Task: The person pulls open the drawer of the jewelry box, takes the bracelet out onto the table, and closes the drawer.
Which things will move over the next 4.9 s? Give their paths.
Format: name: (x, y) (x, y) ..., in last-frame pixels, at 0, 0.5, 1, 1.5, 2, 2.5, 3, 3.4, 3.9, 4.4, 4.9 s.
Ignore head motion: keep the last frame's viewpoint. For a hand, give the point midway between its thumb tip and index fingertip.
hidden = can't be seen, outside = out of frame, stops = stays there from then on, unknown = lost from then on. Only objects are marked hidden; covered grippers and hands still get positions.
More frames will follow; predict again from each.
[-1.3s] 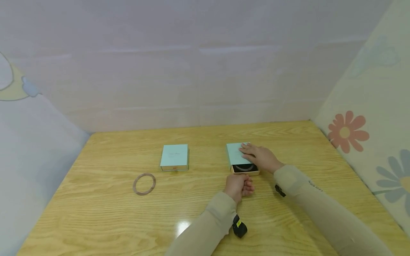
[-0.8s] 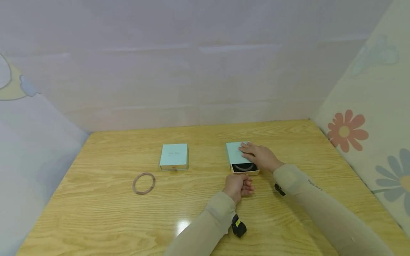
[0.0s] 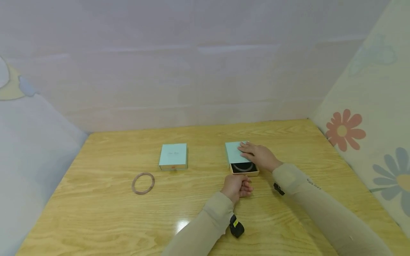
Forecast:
left hand: (256, 180) (256, 180) (256, 181) (256, 182) (256, 184) (256, 185) stops

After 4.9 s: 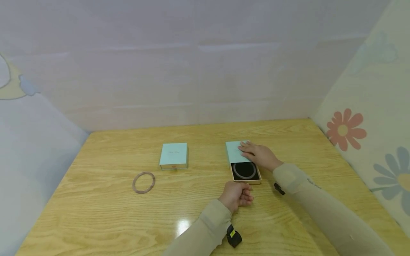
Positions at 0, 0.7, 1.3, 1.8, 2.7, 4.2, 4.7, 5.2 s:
left hand: (257, 188) (257, 188) (255, 181) (251, 170) (257, 178) (256, 178) (252, 179) (251, 177)

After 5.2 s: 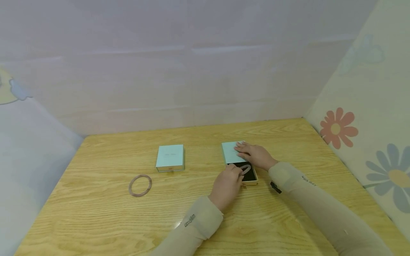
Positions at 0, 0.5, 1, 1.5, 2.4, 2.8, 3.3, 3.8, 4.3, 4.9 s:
translucent mauve bangle bracelet: (243, 171) (239, 171) (235, 170) (231, 170) (225, 170) (221, 170) (219, 170) (216, 171) (214, 172) (214, 175)
left hand: (247, 177) (244, 175) (237, 171) (232, 171) (223, 171) (219, 171) (217, 171) (214, 170) (212, 172) (213, 173)

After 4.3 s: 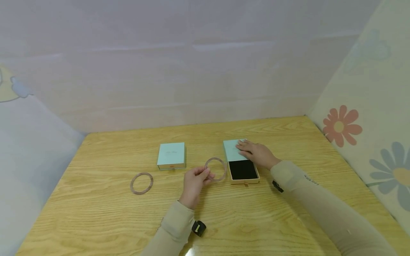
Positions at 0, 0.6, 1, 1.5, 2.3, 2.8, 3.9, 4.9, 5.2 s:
left hand: (213, 170) (214, 172) (216, 173) (216, 174) (213, 176) (213, 179) (212, 180) (213, 182) (211, 179)

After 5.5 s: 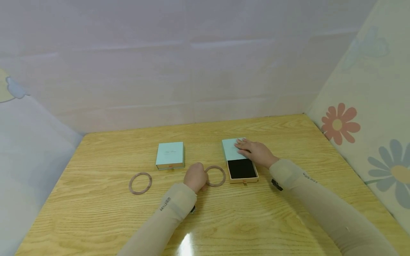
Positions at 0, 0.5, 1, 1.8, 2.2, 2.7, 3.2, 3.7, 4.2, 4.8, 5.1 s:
left hand: (210, 178) (211, 174) (218, 171) (226, 181) (235, 184) (241, 191) (245, 190) (248, 190) (250, 188) (251, 184) (253, 183)

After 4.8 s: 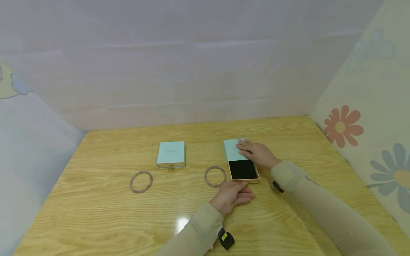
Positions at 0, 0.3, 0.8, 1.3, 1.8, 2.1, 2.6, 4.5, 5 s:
left hand: (252, 185) (254, 184) (255, 184) (255, 183) (253, 182) (253, 181) (253, 179) (252, 176) (252, 175)

